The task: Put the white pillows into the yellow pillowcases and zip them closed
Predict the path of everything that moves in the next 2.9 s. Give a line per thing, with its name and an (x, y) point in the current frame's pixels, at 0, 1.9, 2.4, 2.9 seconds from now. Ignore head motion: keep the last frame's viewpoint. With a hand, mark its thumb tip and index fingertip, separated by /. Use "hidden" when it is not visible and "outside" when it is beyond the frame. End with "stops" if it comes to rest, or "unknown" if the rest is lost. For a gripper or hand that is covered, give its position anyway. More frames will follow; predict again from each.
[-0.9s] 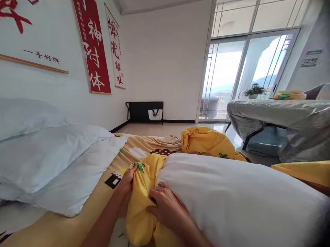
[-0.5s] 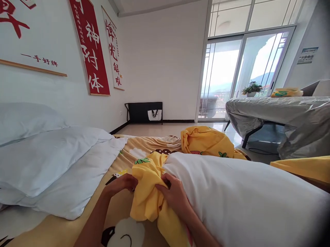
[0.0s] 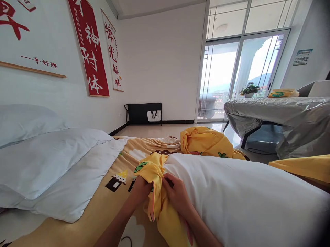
yellow printed pillowcase: (159, 192) (153, 201) (157, 198) (160, 199)
right hand: (160, 178)/(161, 186) (159, 190)/(157, 193) (167, 181)/(167, 173) (168, 171)/(171, 175)

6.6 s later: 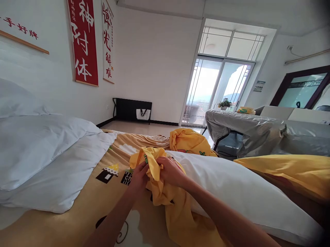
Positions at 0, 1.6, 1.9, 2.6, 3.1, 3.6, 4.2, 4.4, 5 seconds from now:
yellow printed pillowcase: (165, 189) (155, 176) (153, 176) (165, 191) (164, 191) (162, 191) stops
left hand: (150, 164)/(152, 162) (143, 160)/(144, 160) (144, 163)/(141, 160) (144, 159)/(145, 161) (146, 159)/(148, 165) (149, 163)/(148, 162) (151, 161)/(149, 158) (148, 160)/(145, 157) (150, 166)/(147, 162)
right hand: (157, 171)/(152, 172) (149, 186)/(157, 185) (160, 184)/(158, 184) (150, 163)/(146, 165) (150, 163)/(153, 165) (149, 163)/(152, 167) (151, 160)/(152, 164) (152, 166)/(149, 166) (146, 160)/(137, 162)

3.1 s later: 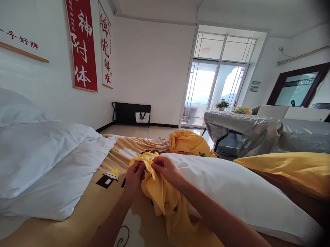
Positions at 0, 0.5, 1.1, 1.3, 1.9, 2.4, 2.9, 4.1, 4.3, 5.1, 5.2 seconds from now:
left hand: (145, 162)/(147, 168) (149, 166)/(148, 166) (150, 164)/(148, 161) (147, 163)/(145, 161) (150, 169)/(146, 166) (147, 167)/(145, 160) (140, 161)/(142, 158) (143, 162)/(144, 160) (135, 161)/(143, 158) (145, 165)/(144, 167) (145, 168)/(144, 165)
right hand: (149, 166)/(153, 168) (148, 166)/(151, 170) (150, 163)/(151, 167) (151, 169)/(148, 169) (146, 164)/(137, 166) (146, 152)/(144, 153) (145, 165)/(145, 168) (143, 166)/(142, 165) (147, 162)/(147, 163) stops

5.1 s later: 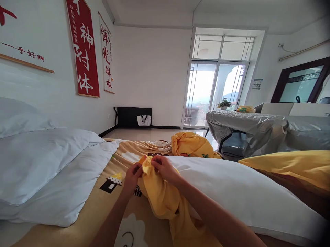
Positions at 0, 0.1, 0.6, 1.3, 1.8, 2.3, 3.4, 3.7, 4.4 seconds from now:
yellow printed pillowcase: (164, 196) (164, 196) (165, 198) (164, 195) (164, 198) (163, 197) (163, 198) (160, 194) (162, 204)
left hand: (146, 169)/(145, 170) (146, 172)/(145, 168) (148, 169)/(148, 170) (147, 167)/(148, 167) (145, 169)/(145, 164) (146, 168)/(145, 165) (146, 168)/(146, 165) (147, 175)/(147, 168) (132, 180)/(131, 179)
right hand: (150, 163)/(152, 164) (149, 164)/(151, 165) (148, 167)/(148, 167) (155, 157)/(153, 157) (150, 168)/(148, 171) (149, 171)/(148, 173) (148, 175)/(143, 175) (176, 169)/(179, 173) (182, 219)/(182, 218)

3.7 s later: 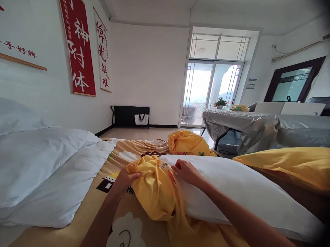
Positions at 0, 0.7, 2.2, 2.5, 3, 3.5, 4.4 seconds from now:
yellow printed pillowcase: (157, 192) (159, 202) (163, 220) (160, 206) (162, 211) (162, 224) (154, 207)
white pillow: (235, 191) (235, 191) (235, 191) (235, 191) (235, 191) (235, 191) (241, 201)
left hand: (144, 174)/(144, 167) (129, 179)/(128, 178) (120, 220)/(120, 213) (120, 217)/(118, 210) (117, 200)/(119, 192) outside/(119, 240) (134, 190)/(132, 189)
right hand: (173, 167)/(176, 171) (179, 216)/(179, 215) (190, 220)/(190, 219) unknown

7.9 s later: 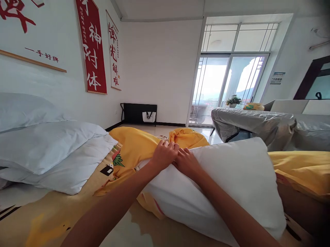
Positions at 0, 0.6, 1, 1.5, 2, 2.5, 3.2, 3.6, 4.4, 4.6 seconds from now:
yellow printed pillowcase: (135, 152) (135, 153) (134, 153) (139, 159) (146, 140) (145, 157) (143, 156) (136, 162) (140, 157) (138, 153)
white pillow: (219, 185) (220, 188) (219, 189) (221, 182) (215, 179) (213, 182) (200, 171) (194, 164) (196, 168) (193, 164)
left hand: (173, 148)/(173, 148) (175, 148)/(175, 148) (169, 153)/(172, 149) (180, 168)/(183, 162) (150, 168)/(154, 159) (121, 129)/(125, 130) (124, 141)/(106, 128) (102, 141)/(112, 134) (119, 149)/(119, 147) (120, 150)/(120, 149)
right hand: (171, 157)/(170, 155) (171, 160)/(172, 160) (175, 160)/(172, 157) (152, 135)/(151, 131) (171, 121)/(176, 130) (186, 131)/(189, 140) (170, 132)/(165, 123) (128, 134)/(136, 143) (126, 149)/(121, 148) (126, 151)/(122, 151)

